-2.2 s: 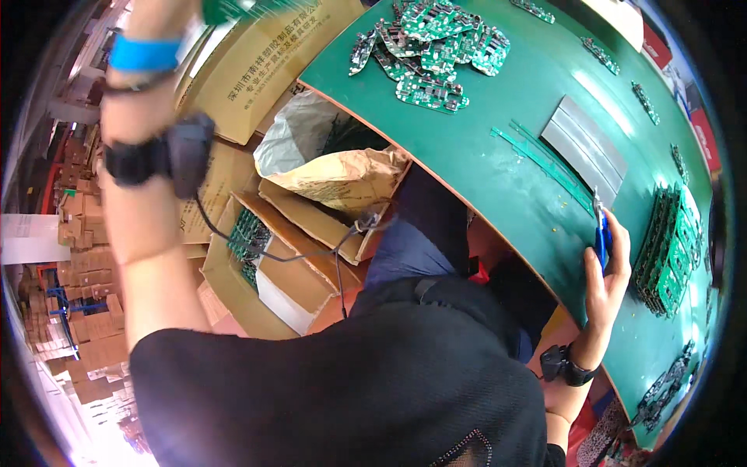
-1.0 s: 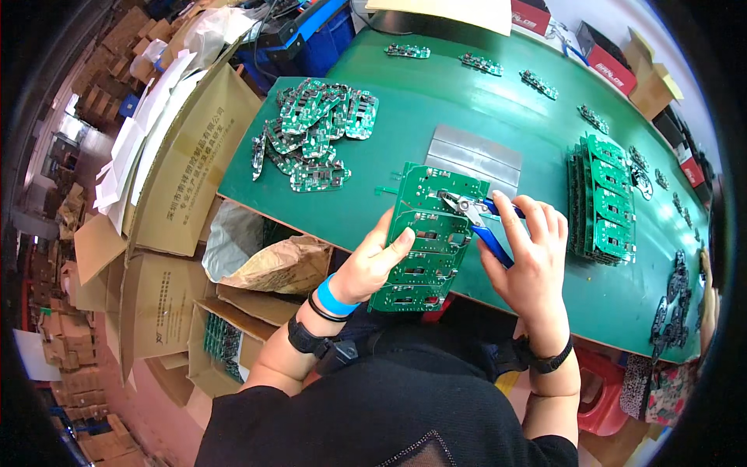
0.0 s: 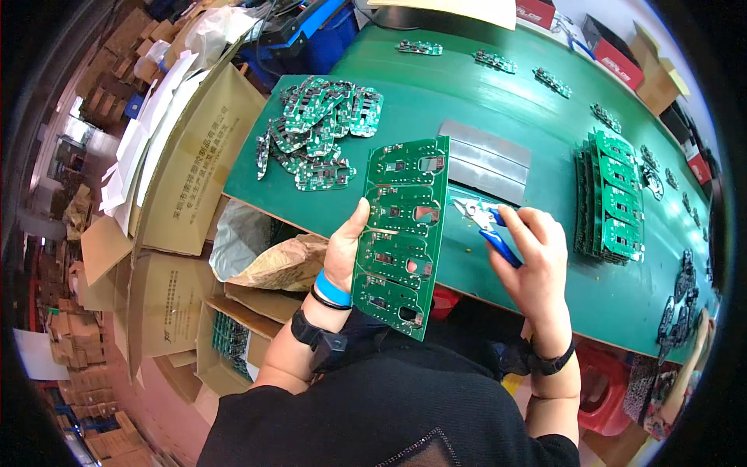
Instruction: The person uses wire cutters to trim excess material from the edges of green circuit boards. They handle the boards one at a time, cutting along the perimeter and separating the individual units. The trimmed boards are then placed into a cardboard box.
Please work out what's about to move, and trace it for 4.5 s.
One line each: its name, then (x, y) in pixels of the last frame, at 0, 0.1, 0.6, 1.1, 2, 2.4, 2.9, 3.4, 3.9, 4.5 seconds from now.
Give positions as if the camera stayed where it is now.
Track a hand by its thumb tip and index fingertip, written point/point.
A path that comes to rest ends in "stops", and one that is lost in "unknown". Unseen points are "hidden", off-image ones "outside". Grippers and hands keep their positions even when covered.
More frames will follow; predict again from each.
blue-handled wire cutters: (488, 225) (484, 227) (484, 228) (466, 227) (489, 220) (479, 220) (453, 241) (451, 239) stops
green four-unit circuit board panel: (402, 233) (406, 234) (420, 218) (424, 215) (402, 223) (402, 222) (414, 198) (413, 192) (411, 191) (405, 190)
left hand: (364, 197)/(414, 189) (365, 195)/(417, 187) (382, 192)/(410, 178) (394, 196)/(412, 173) (360, 185)/(413, 180) (359, 183)/(416, 173) (369, 169)/(397, 153) (376, 168)/(397, 148) (374, 163)/(396, 146) (367, 165)/(387, 145)
right hand: (501, 247)/(507, 208) (493, 250)/(500, 210) (495, 254)/(506, 206) (480, 254)/(486, 202) (494, 244)/(504, 202) (488, 244)/(498, 203) (474, 269)/(475, 214) (470, 267)/(469, 213) (471, 265)/(468, 211) (467, 264)/(466, 217)

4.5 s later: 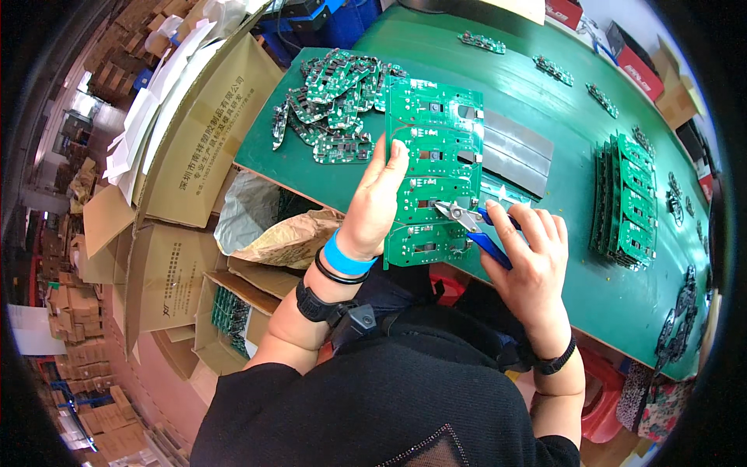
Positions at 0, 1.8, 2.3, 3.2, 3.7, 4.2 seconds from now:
blue-handled wire cutters: (473, 222) (464, 241) (466, 240) (478, 231) (505, 202) (525, 230)
green four-unit circuit board panel: (433, 172) (430, 154) (429, 153) (423, 154) (431, 197) (464, 203)
left hand: (396, 141)/(416, 123) (396, 118)/(419, 105) (392, 115)/(416, 101) (378, 116)/(411, 106) (387, 148)/(449, 144) (425, 145)/(481, 156)
right hand: (488, 253)/(494, 205) (483, 272)/(487, 216) (485, 269)/(488, 213) (493, 260)/(497, 210) (511, 230)/(523, 187) (523, 249)/(540, 212)

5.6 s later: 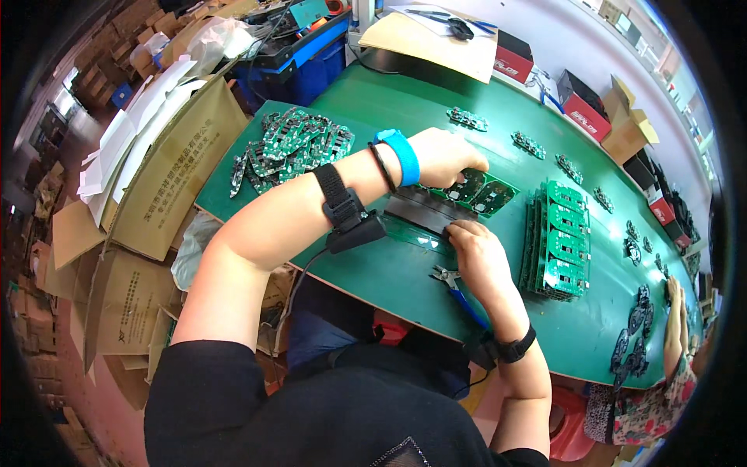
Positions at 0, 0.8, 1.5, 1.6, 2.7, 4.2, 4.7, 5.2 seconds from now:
green four-unit circuit board panel: (467, 189) (440, 170) (432, 195) (428, 192) hidden hidden hidden hidden
single green circuit board: hidden hidden hidden hidden (399, 152) (379, 90) stops
single green circuit board: hidden hidden hidden hidden (427, 158) hidden (333, 148) (333, 148)
pair of small green circuit boards: hidden hidden hidden hidden (465, 181) (474, 216) (480, 211) (469, 214)
thin green edge strip: hidden (433, 205) (400, 233) stops
left hand: (461, 183)/(480, 171) (465, 149)/(459, 148) (465, 164)/(458, 169) (459, 162)/(452, 164) (431, 132)/(425, 133) (384, 64)/(375, 63) (421, 247)/(419, 235) (475, 241)/(473, 179)
right hand: (454, 240)/(451, 231) (483, 215)/(488, 216) (460, 223)/(451, 201) (461, 215)/(456, 197) (465, 164)/(474, 157) (476, 209)/(482, 200) (483, 198)/(490, 191) (474, 198)/(488, 178)

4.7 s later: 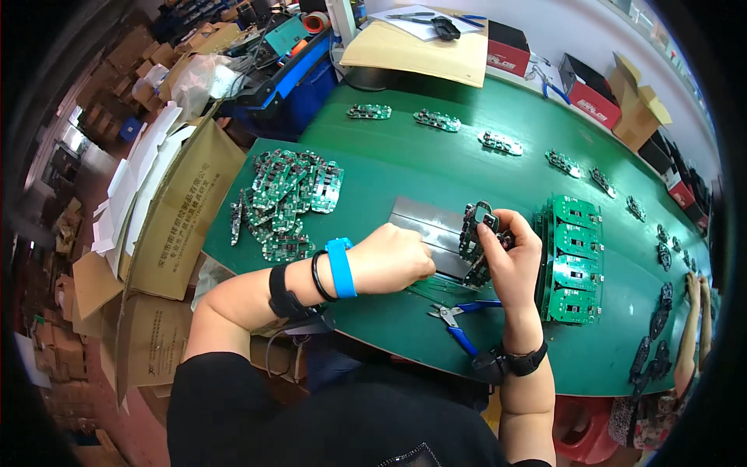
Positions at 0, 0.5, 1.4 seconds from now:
pair of small green circuit boards: (481, 242) (468, 247) (236, 225)
left hand: (421, 282)/(419, 270) (475, 278)/(471, 206) (231, 230)/(223, 215)
right hand: (483, 227)/(490, 218) (471, 231)/(486, 206) (544, 265)/(545, 257)

